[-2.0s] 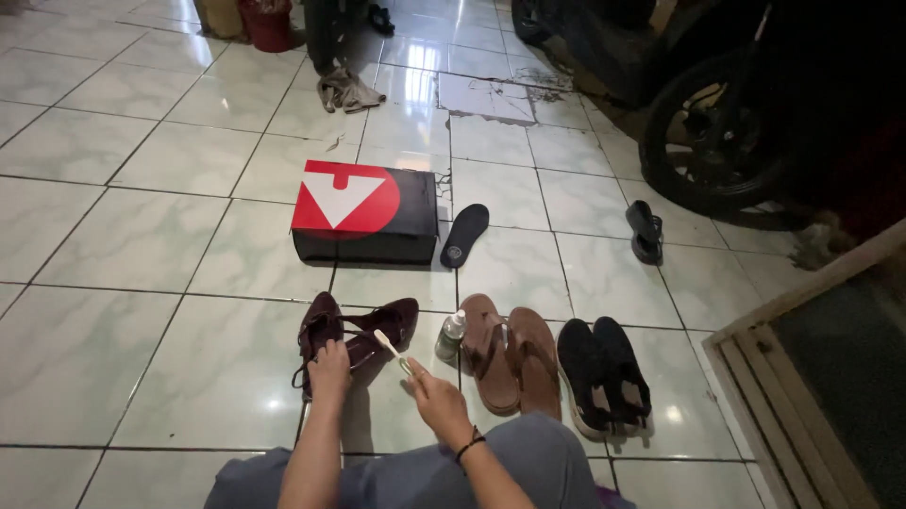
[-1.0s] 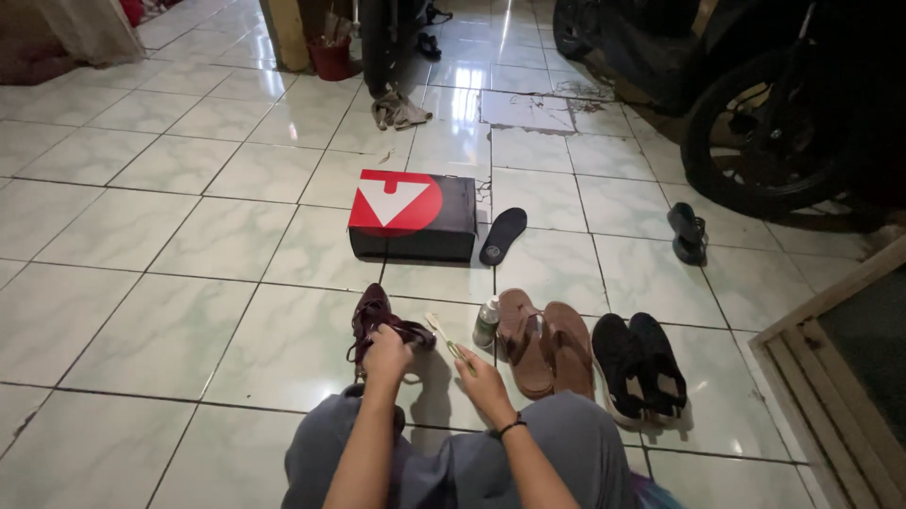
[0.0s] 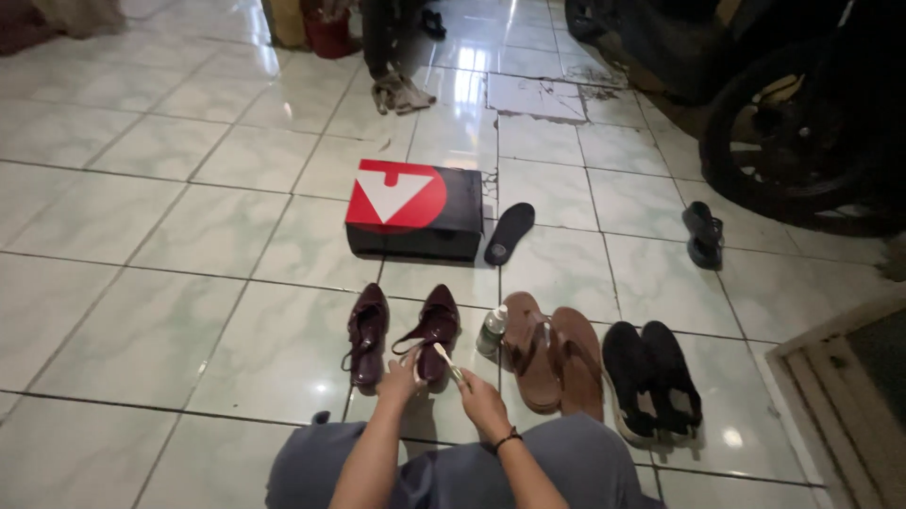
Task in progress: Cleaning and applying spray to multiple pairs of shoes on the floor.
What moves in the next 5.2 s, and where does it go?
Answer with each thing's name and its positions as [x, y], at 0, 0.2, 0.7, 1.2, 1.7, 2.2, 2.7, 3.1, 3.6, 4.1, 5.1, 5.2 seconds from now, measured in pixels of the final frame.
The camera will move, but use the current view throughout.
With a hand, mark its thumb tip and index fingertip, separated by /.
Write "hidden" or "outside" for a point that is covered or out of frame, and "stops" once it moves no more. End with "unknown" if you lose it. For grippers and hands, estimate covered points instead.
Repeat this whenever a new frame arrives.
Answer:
cream and green toothbrush: [452, 366] [450, 365] [449, 364] [459, 353] [443, 373] [433, 374] [446, 366] [445, 367] [454, 365] [457, 370] [445, 373] [440, 378]
glossy maroon slingback shoe: [436, 334] [432, 331] [423, 327] [408, 339] [408, 323] [403, 322] [424, 323] [428, 318] [436, 315] stops
left hand: [426, 384]/[413, 348] [435, 391]/[433, 355] [422, 368]/[397, 342] [417, 348]/[400, 345] [392, 350]/[381, 339] [381, 350]/[378, 341] [393, 348]/[393, 340] [399, 352]/[396, 341] [402, 353]/[401, 340] stops
right hand: [460, 381]/[460, 368] [459, 381]/[461, 367] [458, 386]/[459, 370] [468, 377]/[467, 360] [457, 399]/[453, 379] [454, 401]/[447, 383] [460, 394]/[457, 371] [457, 397]/[456, 373] [465, 391]/[465, 364] [469, 396]/[468, 370] [459, 406]/[457, 379] [455, 405]/[453, 380]

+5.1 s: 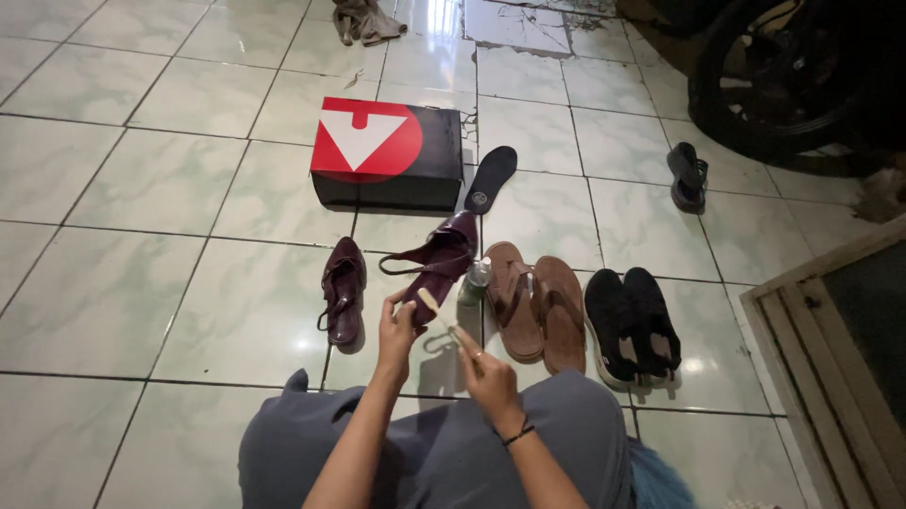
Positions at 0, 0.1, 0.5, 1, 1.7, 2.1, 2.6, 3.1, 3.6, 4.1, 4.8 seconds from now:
cream and green toothbrush: [447, 321] [444, 327] [441, 327] [448, 319] [467, 311] [555, 312] [627, 336] [657, 351] [647, 340] [667, 352] [611, 347]
glossy maroon slingback shoe: [440, 266] [438, 263] [439, 267] [432, 264] [452, 266] [532, 278] [582, 291] [655, 326] [642, 312] [628, 299] [603, 323]
left hand: [410, 303]/[409, 292] [408, 304]/[406, 292] [410, 305]/[408, 295] [406, 304]/[402, 293] [414, 306]/[413, 294] [486, 317]/[486, 299] [532, 328]/[539, 311] [603, 363]/[612, 336] [592, 348]/[600, 325] [584, 342]/[591, 314] [545, 330]/[557, 314]
right hand: [463, 353]/[460, 327] [459, 353]/[457, 328] [456, 355]/[455, 330] [457, 349]/[456, 325] [475, 340]/[478, 326] [558, 346]/[562, 323] [629, 374]/[638, 351] [648, 386]/[659, 370] [640, 372]/[652, 356] [654, 385]/[682, 367] [613, 376]/[618, 355]

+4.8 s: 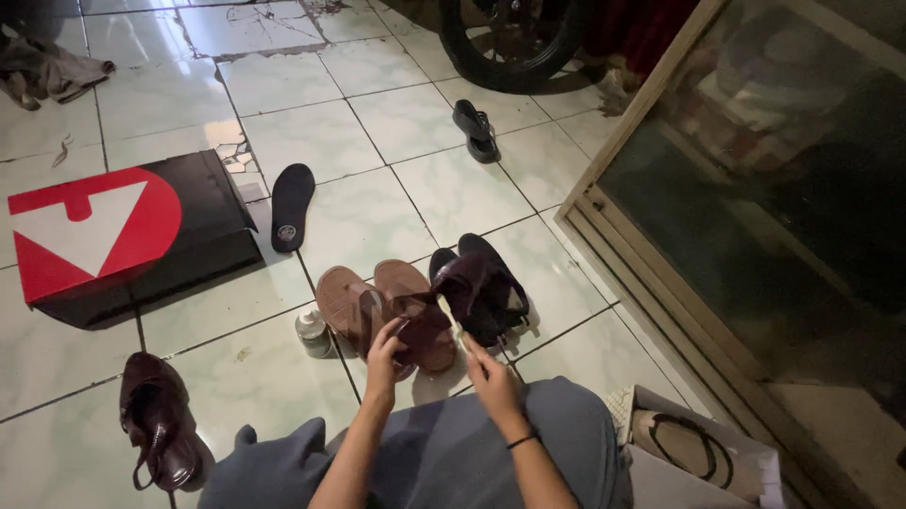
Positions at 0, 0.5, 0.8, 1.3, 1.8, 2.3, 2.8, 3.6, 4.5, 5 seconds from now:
cream and green toothbrush: [457, 329] [486, 307] [494, 307] [489, 309] [485, 312] [476, 314] [458, 320] [457, 316] [443, 330] [430, 344]
glossy maroon slingback shoe: [444, 307] [431, 305] [442, 316] [434, 320] [435, 321] [439, 316] [439, 308] [434, 305] [424, 322] [425, 327]
right hand: [469, 355]/[466, 334] [490, 342]/[495, 317] [497, 337]/[500, 315] [492, 337]/[495, 316] [491, 339]/[493, 317] [485, 340]/[486, 319] [470, 345]/[471, 325] [470, 348]/[468, 325] [459, 356]/[455, 340] [450, 366]/[444, 351]

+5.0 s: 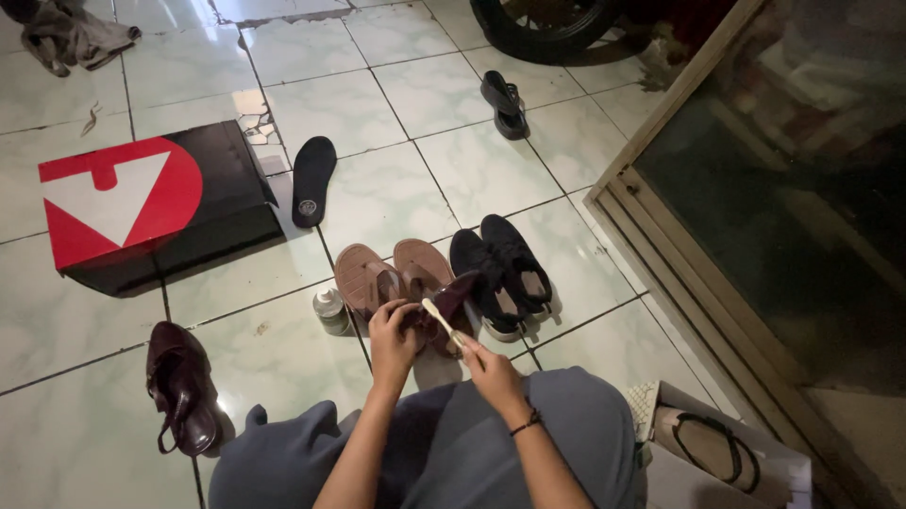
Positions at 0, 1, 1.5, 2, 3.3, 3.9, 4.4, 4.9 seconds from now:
cream and green toothbrush: [446, 327] [446, 321] [454, 302] [470, 293] [416, 298] [384, 326] [318, 362] [299, 370]
glossy maroon slingback shoe: [442, 310] [442, 310] [439, 305] [443, 308] [395, 310] [336, 315] [217, 330] [222, 324]
left hand: [408, 329]/[414, 306] [408, 336]/[415, 308] [415, 332]/[416, 314] [415, 338]/[416, 314] [408, 363]/[376, 327] [358, 377]/[335, 344] [262, 366]/[229, 355] [249, 362]/[224, 351]
right hand: [465, 350]/[460, 334] [464, 346]/[461, 336] [468, 323]/[470, 313] [475, 320]/[476, 313] [425, 336]/[416, 319] [400, 358]/[387, 328] [338, 386]/[325, 368] [298, 382]/[294, 364]

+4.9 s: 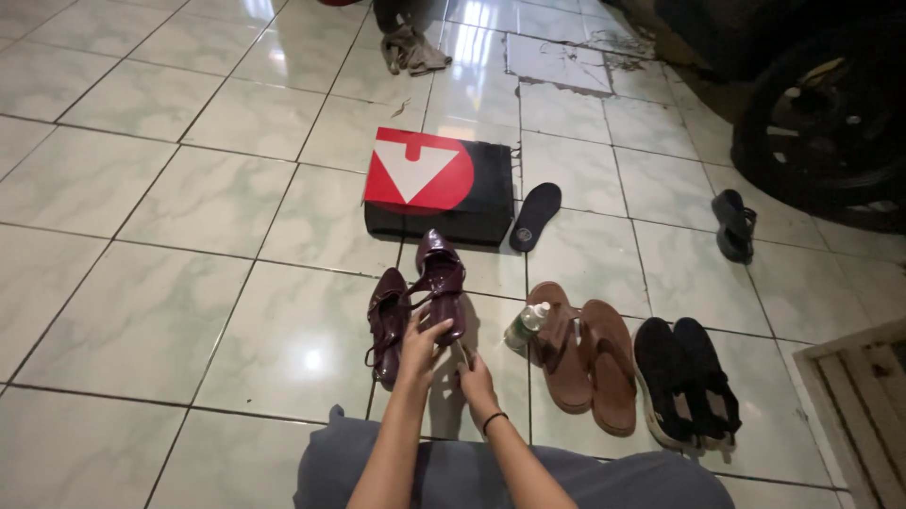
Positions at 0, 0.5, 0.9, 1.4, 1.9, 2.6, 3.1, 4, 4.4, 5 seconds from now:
glossy maroon slingback shoe: [443, 284] [445, 283] [437, 270] [443, 281] [492, 271] [774, 414] outside outside outside hidden
glossy maroon slingback shoe: [388, 325] [388, 325] [404, 308] [470, 353] [569, 337] outside outside outside hidden hidden
left hand: [449, 324]/[431, 306] [450, 320]/[434, 305] [450, 309]/[426, 294] [440, 309]/[436, 297] [487, 317]/[477, 296] [743, 481]/[723, 403] outside outside outside unknown
right hand: [459, 365]/[461, 348] [427, 359]/[440, 340] [418, 370]/[432, 342] [472, 381]/[474, 362] [579, 392]/[593, 378] outside outside outside unknown

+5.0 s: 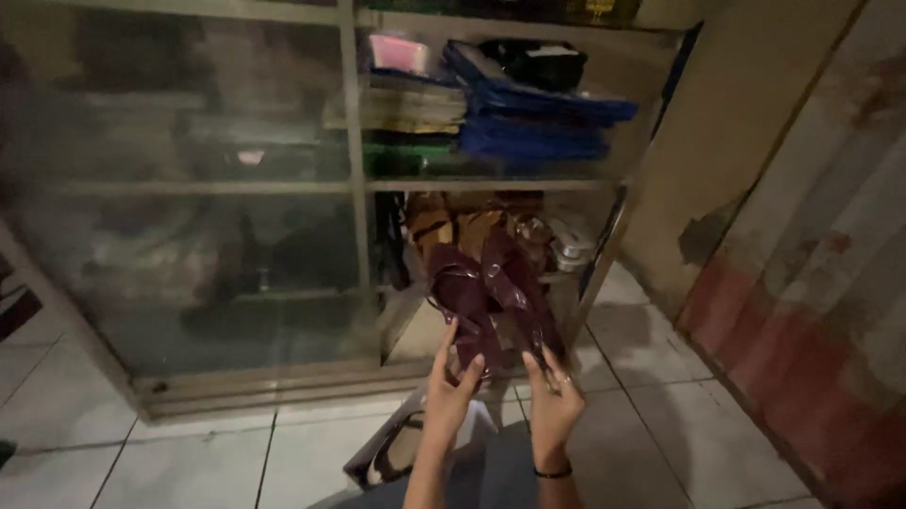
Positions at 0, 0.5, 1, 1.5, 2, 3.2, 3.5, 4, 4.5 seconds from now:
glossy maroon slingback shoe: [464, 304] [484, 278] [489, 264] [513, 251] [534, 239] [536, 228] [534, 229] [535, 237] [539, 239]
glossy maroon slingback shoe: [520, 290] [533, 249] [536, 231] [539, 227] hidden [572, 224] [568, 227] stops
left hand: [480, 354]/[456, 319] [487, 322]/[463, 292] [492, 307]/[468, 279] [517, 293]/[492, 268] [540, 271]/[521, 245] [537, 265]/[541, 241] [535, 263]/[536, 246] [539, 259]/[531, 252] [539, 273]/[539, 251]
right hand: [529, 356]/[542, 340] [538, 288]/[548, 278] [544, 235]/[550, 228] [536, 249]/[537, 233] [559, 263]/[561, 243] [568, 231]/[574, 215] [561, 244]/[564, 228] stops

